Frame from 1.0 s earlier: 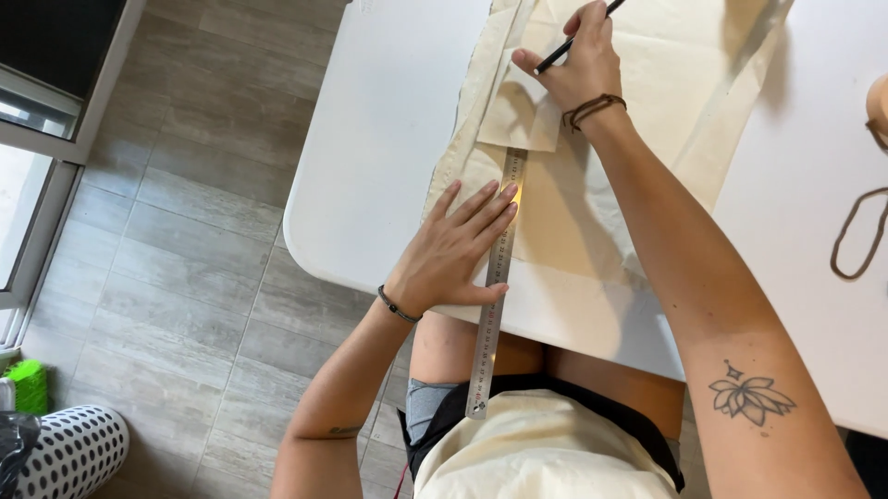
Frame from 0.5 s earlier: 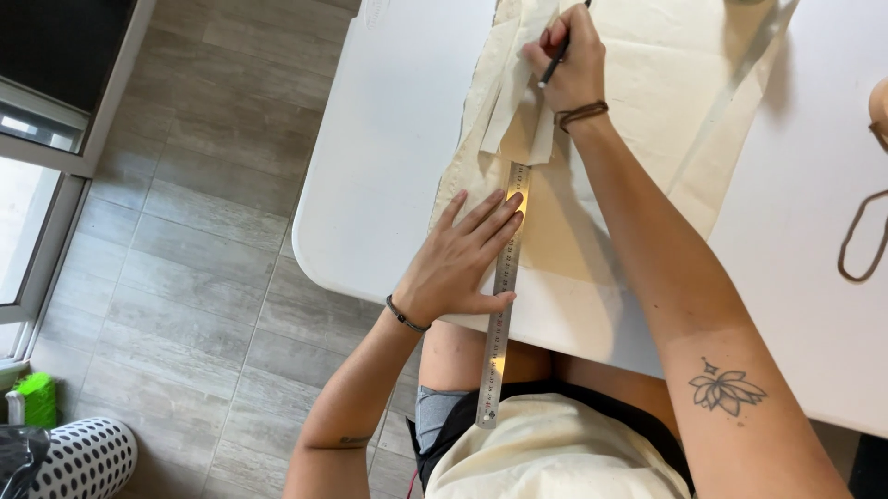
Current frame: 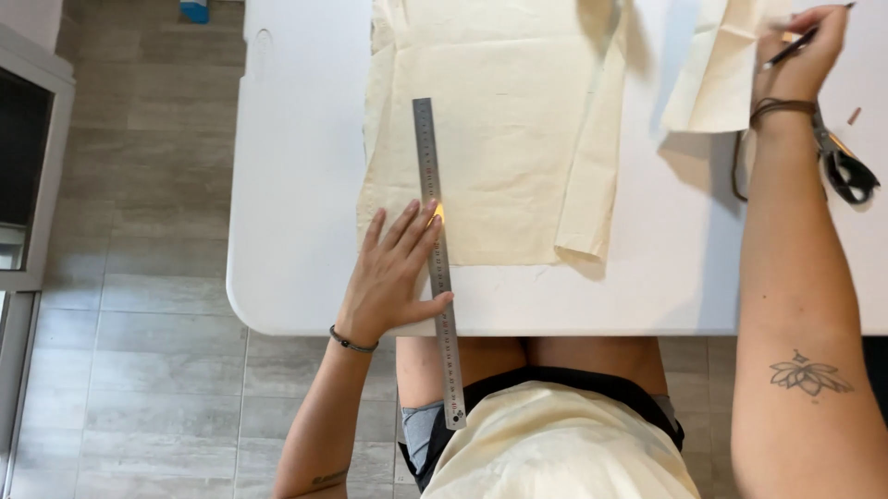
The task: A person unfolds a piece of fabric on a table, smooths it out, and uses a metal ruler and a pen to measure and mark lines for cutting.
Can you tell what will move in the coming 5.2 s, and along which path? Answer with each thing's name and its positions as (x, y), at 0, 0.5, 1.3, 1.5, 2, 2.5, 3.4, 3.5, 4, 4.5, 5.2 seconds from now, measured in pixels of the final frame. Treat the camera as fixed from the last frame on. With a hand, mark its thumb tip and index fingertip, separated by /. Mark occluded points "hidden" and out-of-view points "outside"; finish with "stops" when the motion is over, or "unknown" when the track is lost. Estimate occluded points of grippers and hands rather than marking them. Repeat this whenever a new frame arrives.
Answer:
metal ruler: (438, 263) (438, 263) (438, 263) (438, 263) (438, 263) (438, 263) (438, 263) (438, 263) (415, 248) (409, 240) (408, 237)
black pen: (805, 37) outside (792, 64) (827, 98) (810, 157) (830, 142) (548, 103) (470, 125) (440, 152) stops
narrow cream fabric strip: (719, 62) outside outside outside outside outside hidden hidden hidden hidden hidden
metal scissors with black handles: (832, 150) (832, 150) (832, 150) (846, 106) (839, 152) outside hidden hidden hidden hidden hidden
brown cord loop: (738, 164) (738, 164) (738, 164) (738, 164) (754, 202) (748, 208) stops
left hand: (452, 293)/(442, 218) (455, 293)/(445, 216) (450, 294)/(444, 221) (454, 294)/(444, 218) (455, 290)/(448, 218) (452, 293)/(447, 219) (443, 288)/(431, 216) (442, 286)/(430, 214) (428, 288)/(407, 233) (412, 280)/(404, 238) (408, 275)/(403, 235)
right hand: (778, 40)/(799, 23) outside (739, 73)/(801, 43) (752, 120)/(814, 93) (788, 175)/(796, 147) (801, 143)/(823, 128) (522, 86)/(498, 87) (445, 123)/(428, 117) (413, 175)/(408, 140) (409, 167)/(408, 135) (404, 168)/(406, 136)

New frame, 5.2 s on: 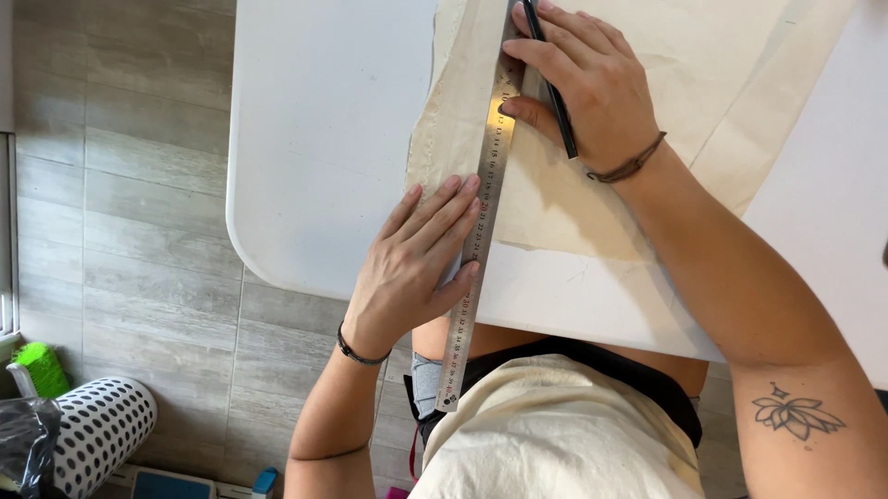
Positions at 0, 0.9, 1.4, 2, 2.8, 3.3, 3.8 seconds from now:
black pen: (551, 80) (552, 82) (549, 74) outside outside outside (711, 76)
left hand: (474, 254)/(479, 203) (475, 255)/(476, 213) (473, 254)/(495, 221) (470, 256)/(493, 219) (473, 250)/(493, 215) (472, 251)/(494, 216) (504, 269)/(501, 211)
right hand: (497, 100)/(511, 49) (495, 98)/(510, 52) (497, 102)/(513, 53) outside outside outside (682, 102)/(700, 77)

